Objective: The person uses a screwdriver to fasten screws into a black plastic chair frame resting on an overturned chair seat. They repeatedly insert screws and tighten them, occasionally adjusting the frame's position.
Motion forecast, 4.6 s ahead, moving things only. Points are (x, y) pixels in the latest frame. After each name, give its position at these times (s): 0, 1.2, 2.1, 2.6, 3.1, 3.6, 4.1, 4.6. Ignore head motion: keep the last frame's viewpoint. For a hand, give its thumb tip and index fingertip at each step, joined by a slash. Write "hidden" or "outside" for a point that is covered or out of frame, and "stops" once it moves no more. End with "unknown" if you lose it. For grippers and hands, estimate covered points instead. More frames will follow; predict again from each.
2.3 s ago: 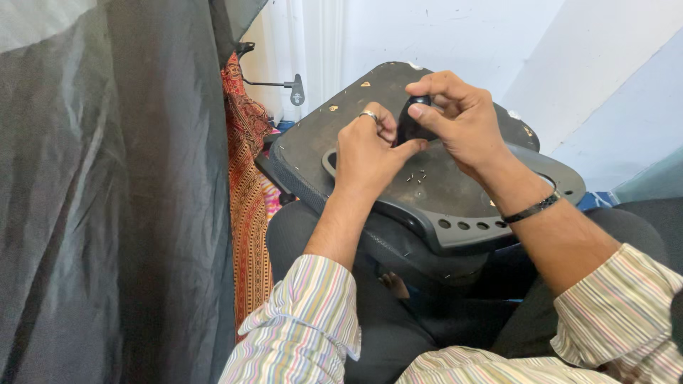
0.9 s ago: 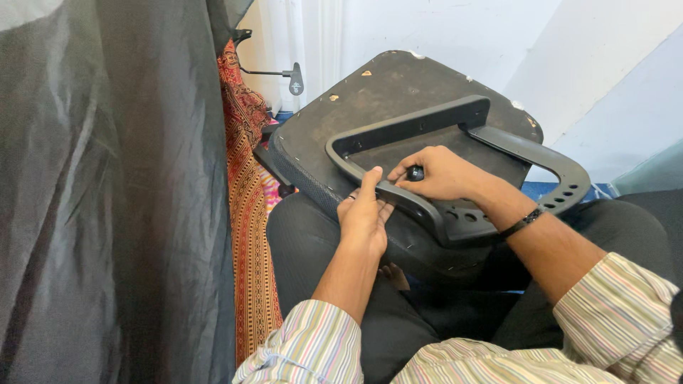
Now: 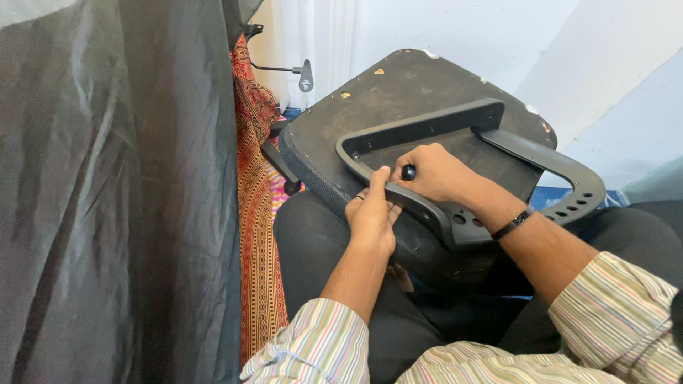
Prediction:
black-handled screwdriver: (409, 172) (437, 118) (434, 116) (434, 120) (434, 117) (435, 113) (466, 100) (411, 170)
right hand: (395, 180)/(401, 178) (445, 96)/(455, 58) (440, 102)/(442, 69) (450, 97)/(450, 72) (463, 86)/(454, 71) (459, 82)/(452, 65) (487, 51)/(474, 41) (396, 180)/(400, 177)

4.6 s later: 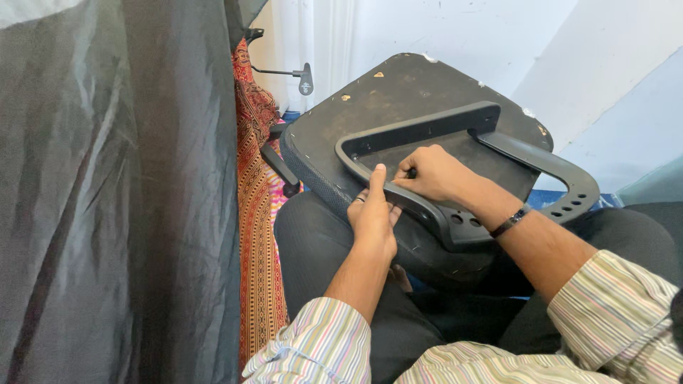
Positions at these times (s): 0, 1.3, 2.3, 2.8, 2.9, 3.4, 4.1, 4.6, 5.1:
black-handled screwdriver: (412, 173) (436, 151) (472, 183) (399, 121) (395, 122) (390, 118) (375, 118) stops
black plastic armrest frame: (452, 222) (455, 225) (469, 228) stops
left hand: (379, 167)/(386, 181) (381, 170)/(386, 179) (353, 166)/(366, 171) stops
right hand: (397, 183)/(401, 180) (422, 163)/(422, 158) (420, 166)/(413, 149) (397, 96)/(414, 68) (393, 97)/(411, 70) (387, 95)/(403, 69) (378, 108)/(367, 58) (374, 107)/(364, 72) (374, 102)/(370, 74)

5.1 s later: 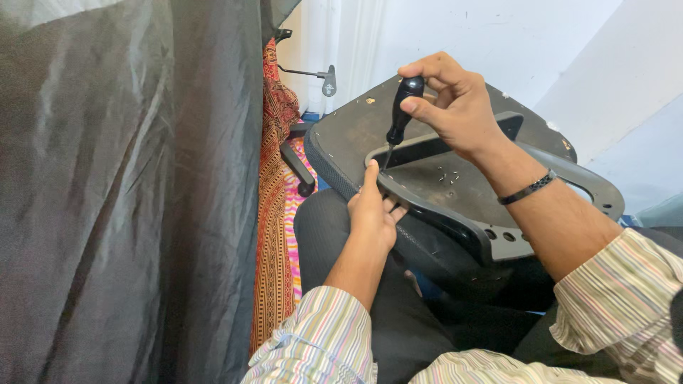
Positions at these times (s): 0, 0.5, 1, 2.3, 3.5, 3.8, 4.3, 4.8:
black-handled screwdriver: (401, 121) (403, 118) (409, 115) (415, 113) (418, 112) (436, 103) (409, 162) (403, 167)
right hand: (405, 103)/(403, 75) (410, 92)/(405, 73) (426, 82)/(416, 76) (431, 77)/(427, 61) (438, 78)/(430, 58) (453, 59)/(447, 35) (392, 174)/(391, 167) (388, 173)/(394, 172)

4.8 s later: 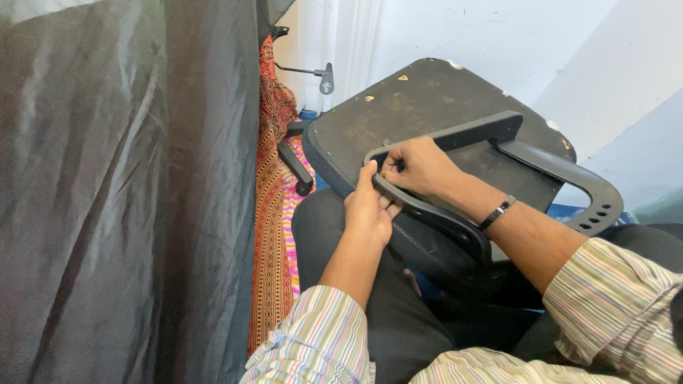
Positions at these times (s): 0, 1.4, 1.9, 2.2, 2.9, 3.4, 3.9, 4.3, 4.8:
black-handled screwdriver: (400, 165) hidden (617, 123) (591, 168) (539, 130) (498, 163) (511, 147) (538, 129) (571, 107)
black plastic armrest frame: (486, 241) (474, 178) (483, 115) (468, 168) (472, 207) (468, 213) (470, 215) stops
curved grey trim strip: hidden hidden (537, 72) (537, 72) (503, 120) (492, 126) (497, 133) (477, 126) (469, 130)
left hand: (372, 164)/(383, 172) (357, 86)/(379, 87) (333, 88)/(348, 87) (355, 147)/(342, 148) (371, 168)/(381, 171) (379, 169)/(395, 176) (379, 171)/(400, 177) stops
right hand: (386, 171)/(392, 170) (586, 113)/(614, 109) (618, 82)/(642, 55) (567, 135)/(586, 120) (526, 138)/(518, 130) (410, 163)/(403, 153) (424, 168)/(421, 158) (464, 133)/(460, 112) (469, 131)/(464, 123)

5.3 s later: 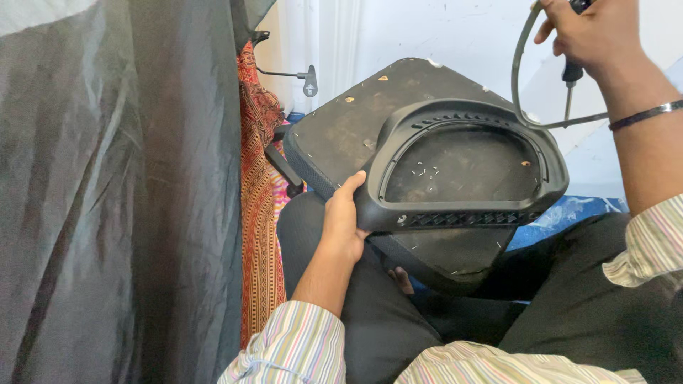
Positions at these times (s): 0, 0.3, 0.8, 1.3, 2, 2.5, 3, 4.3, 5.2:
black-handled screwdriver: (573, 70) (533, 109) (502, 80) outside (615, 180) (603, 190) (600, 198) (591, 197) (593, 206)
black plastic armrest frame: (461, 211) (464, 214) (464, 214) (464, 214) (464, 214) (464, 214) (464, 214) (473, 215) (439, 221)
curved grey trim strip: (516, 91) (522, 115) (487, 124) (498, 51) (582, 82) (554, 85) (524, 111) (485, 113) (513, 112)
left hand: (359, 176)/(371, 182) (374, 147)/(342, 138) (406, 106)/(408, 98) (434, 86)/(436, 76) (442, 110)/(449, 100) (410, 118)/(409, 127) (404, 149)/(395, 143) (514, 148)/(502, 147) (545, 190)/(529, 196)
right hand: outside/(541, 4) (488, 57)/(474, 61) (452, 104)/(454, 76) (622, 43)/(649, 49) (586, 108)/(566, 124) (549, 146)/(555, 150) (540, 153)/(556, 153) (542, 150)/(548, 164) (540, 160)/(527, 170)

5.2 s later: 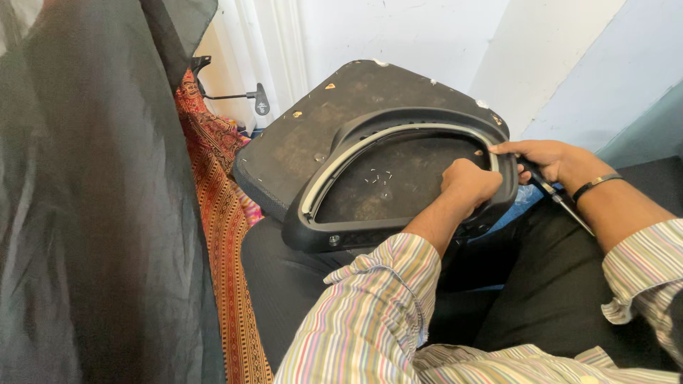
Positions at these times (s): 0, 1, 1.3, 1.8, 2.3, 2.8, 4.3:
black-handled screwdriver: (545, 186) (453, 134) (534, 150) (501, 148) (471, 150) (469, 160) (479, 27)
black plastic armrest frame: (390, 230) (419, 232) (416, 236) (400, 236) (398, 242) (401, 254) (406, 240)
curved grey trim strip: (416, 126) (423, 132) (420, 135) (389, 138) (374, 147) (369, 159) (404, 141)
left hand: (496, 178)/(483, 186) (400, 139)/(399, 134) (396, 137)/(397, 136) (348, 164)/(351, 160) (326, 178)/(304, 176) (327, 207)/(313, 187) (322, 210)/(300, 195)
right hand: (490, 148)/(481, 158) (439, 146)/(438, 130) (432, 141)/(438, 134) (401, 147)/(405, 135) (383, 151)/(392, 144) (375, 164)/(381, 153) (448, 28)/(449, 27)

